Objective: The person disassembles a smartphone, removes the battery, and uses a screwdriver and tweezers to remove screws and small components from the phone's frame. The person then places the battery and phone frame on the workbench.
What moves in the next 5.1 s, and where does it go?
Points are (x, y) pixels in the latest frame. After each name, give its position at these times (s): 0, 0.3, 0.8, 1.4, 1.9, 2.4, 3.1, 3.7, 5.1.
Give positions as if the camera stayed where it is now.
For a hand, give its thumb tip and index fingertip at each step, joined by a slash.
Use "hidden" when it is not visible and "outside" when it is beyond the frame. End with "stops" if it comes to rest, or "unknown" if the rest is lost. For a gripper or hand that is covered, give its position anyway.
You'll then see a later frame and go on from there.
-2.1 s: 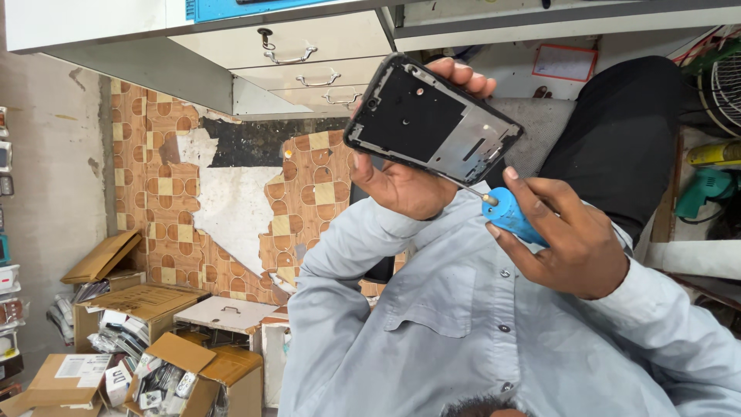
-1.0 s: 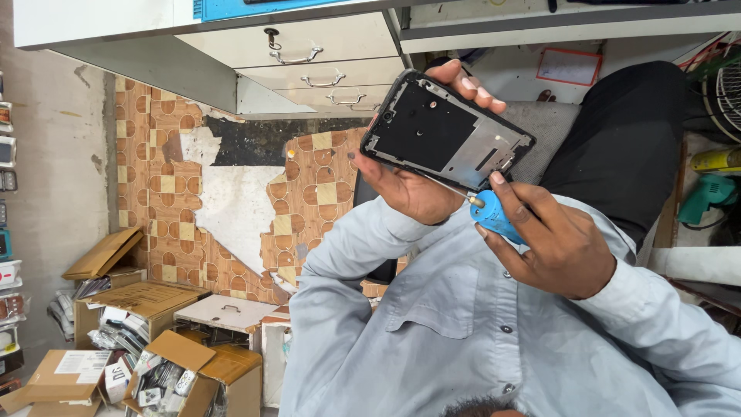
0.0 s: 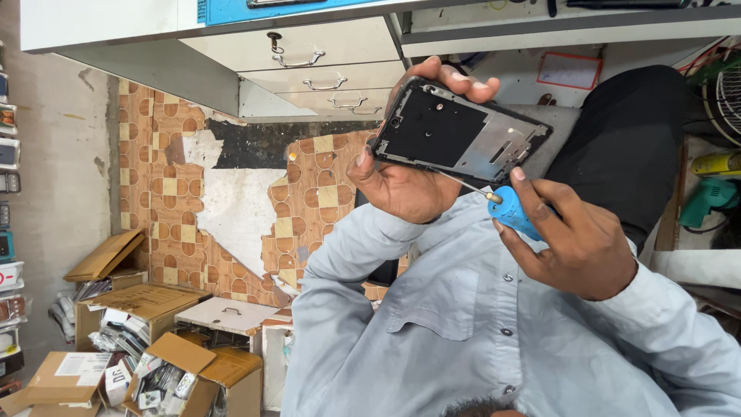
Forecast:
black and silver phone frame: (460, 131) (461, 133) (472, 145) (479, 142) (449, 143) (486, 213) (492, 230) (486, 116) (510, 120)
blue electric rotary tool: (521, 215) (517, 215) (514, 220) (503, 220) (513, 274) (642, 221) (620, 196) (609, 193) (618, 228)
left hand: (354, 154)/(430, 82) (357, 153)/(437, 87) (370, 156)/(455, 99) (381, 171)/(445, 98) (385, 229)/(378, 105) (431, 134)/(542, 130) (529, 156)/(585, 168) (426, 93)/(534, 90) (467, 82)/(560, 107)
right hand: (502, 225)/(513, 171) (501, 224)/(510, 173) (497, 229)/(506, 178) (483, 233)/(492, 179) (496, 303)/(471, 240) (601, 226)/(638, 160) (582, 201)/(597, 151) (567, 202)/(598, 151) (606, 252)/(595, 181)

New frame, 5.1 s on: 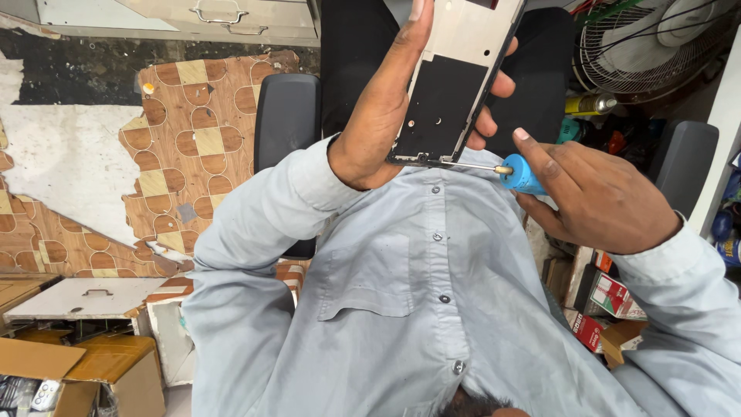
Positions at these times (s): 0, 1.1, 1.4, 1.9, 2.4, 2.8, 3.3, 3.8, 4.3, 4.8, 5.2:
black and silver phone frame: (455, 60) (459, 67) (454, 62) (425, 62) (396, 72) (394, 73) (392, 72) (388, 70) (390, 67) (450, 73) (491, 97)
blue electric rotary tool: (535, 177) (525, 189) (526, 188) (520, 192) (508, 193) (511, 193) (503, 195) (506, 193) (517, 186) (558, 172) (609, 154)
left hand: (410, 3)/(504, 48) (409, 14)/(509, 49) (394, 9)/(502, 38) (339, 40)/(472, 23) (318, 111)/(447, 14) (309, 111)/(444, 14) (309, 105)/(444, 14) (311, 111)/(443, 16) (311, 100)/(443, 15) (396, 25)/(493, 40) (475, 40)/(513, 111)
right hand: (520, 199)/(522, 131) (510, 213)/(504, 145) (508, 210)/(508, 142) (497, 207)/(509, 144) (482, 205)/(497, 147) (485, 202)/(499, 144) (477, 207)/(488, 149) (478, 203)/(492, 146) (491, 195)/(510, 138) (541, 185)/(556, 124) (596, 158)/(600, 107)

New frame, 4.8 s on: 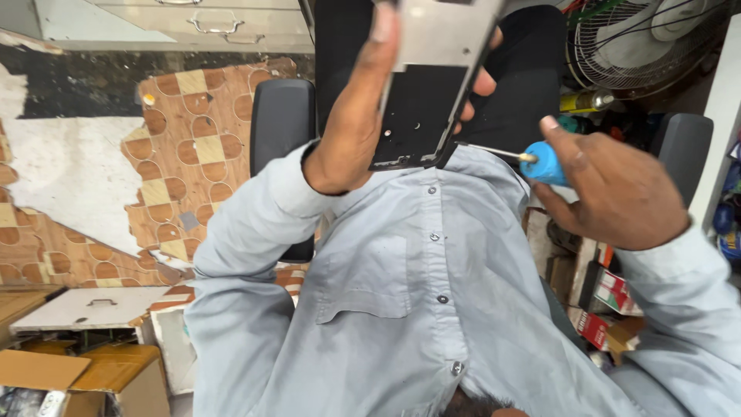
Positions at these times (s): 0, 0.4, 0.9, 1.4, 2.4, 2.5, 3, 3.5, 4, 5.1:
black and silver phone frame: (434, 67) (478, 90) (491, 115) (491, 141) (489, 148) (489, 148) (493, 145) (488, 124) (480, 88) (450, 62)
blue electric rotary tool: (553, 166) (603, 145) (628, 147) (620, 155) (613, 158) (611, 159) (602, 161) (574, 176) (536, 199) (502, 209)
left hand: (375, 19)/(477, 33) (457, 32)/(503, 105) (489, 69)/(529, 122) (508, 104)/(442, 163) (509, 113)/(445, 167) (510, 111)/(446, 168) (513, 108)/(468, 171) (504, 74)/(520, 147) (458, 39)/(510, 111) (395, 30)/(476, 39)
right hand: (536, 180)/(548, 117) (591, 150)/(591, 97) (623, 146)/(581, 124) (602, 167)/(562, 144) (588, 178)/(552, 153) (589, 179)/(551, 156) (578, 176)/(532, 162) (554, 188)/(508, 159) (524, 220)/(511, 158) (483, 228)/(478, 171)

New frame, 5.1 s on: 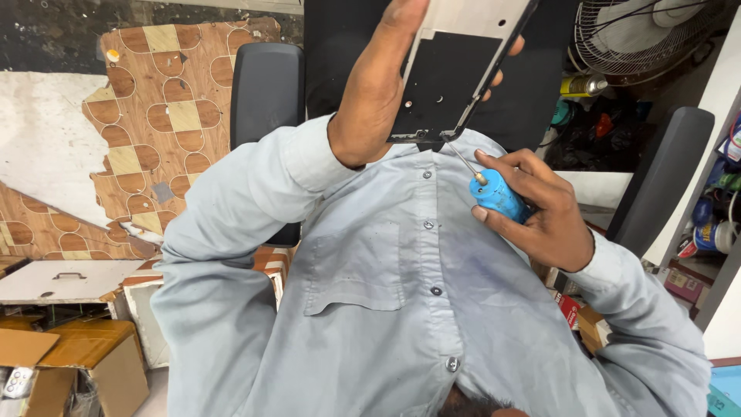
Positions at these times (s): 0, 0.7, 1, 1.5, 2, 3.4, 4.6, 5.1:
black and silver phone frame: (463, 41) (464, 50) (483, 68) (495, 91) (498, 91) (461, 37) (481, 91) (453, 140)
blue electric rotary tool: (499, 197) (521, 187) (548, 176) (540, 180) (549, 177) (501, 192) (534, 169) (485, 170)
left hand: (407, 0)/(492, 16) (415, 5)/(490, 26) (461, 3)/(508, 70) (476, 44)/(522, 112) (497, 42)/(533, 112) outside/(491, 8) (446, 42)/(490, 94) (484, 126)/(493, 85)
right hand: (479, 216)/(478, 157) (501, 202)/(511, 140) (539, 187)/(531, 133) (542, 196)/(516, 141) (543, 197)/(527, 136) (481, 210)/(482, 155) (522, 179)/(516, 119) (475, 177)/(464, 123)

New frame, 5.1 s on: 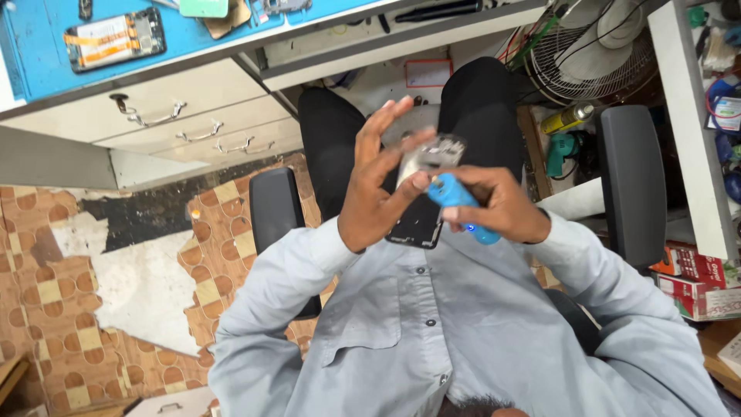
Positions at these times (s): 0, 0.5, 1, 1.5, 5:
black and silver phone frame: (424, 191) (411, 215) (470, 142) (426, 139) outside
blue electric rotary tool: (460, 206) (451, 219) (516, 167) (469, 156) hidden
left hand: (421, 171)/(425, 142) (306, 140)/(350, 144) (414, 142)/(407, 118) (395, 128)/(439, 133) outside
right hand: (450, 214)/(430, 176) (443, 233)/(414, 201) (514, 160)/(480, 128) (458, 154)/(440, 116) unknown

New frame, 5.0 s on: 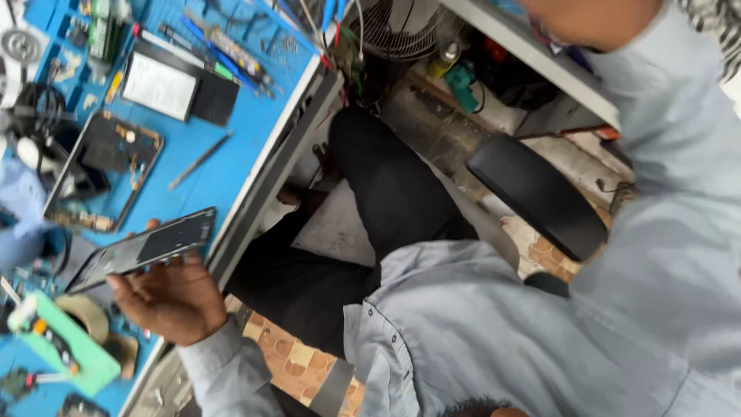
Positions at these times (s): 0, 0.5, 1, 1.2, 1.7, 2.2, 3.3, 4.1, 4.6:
black and silver phone frame: (145, 248) (188, 204) (226, 181) (223, 189) (202, 207) (201, 212) stops
slim silver scalpel tool: hidden hidden hidden (289, 81) (239, 183) (248, 119) (255, 122) (254, 127) (234, 152)
left hand: (116, 281)/(132, 240) (180, 227)/(112, 203) (226, 218)/(160, 208) (230, 226)/(158, 220) (225, 225)/(187, 200) (208, 222)/(206, 202) (211, 220)/(210, 201) (211, 221)/(208, 201) (200, 217)/(198, 199)

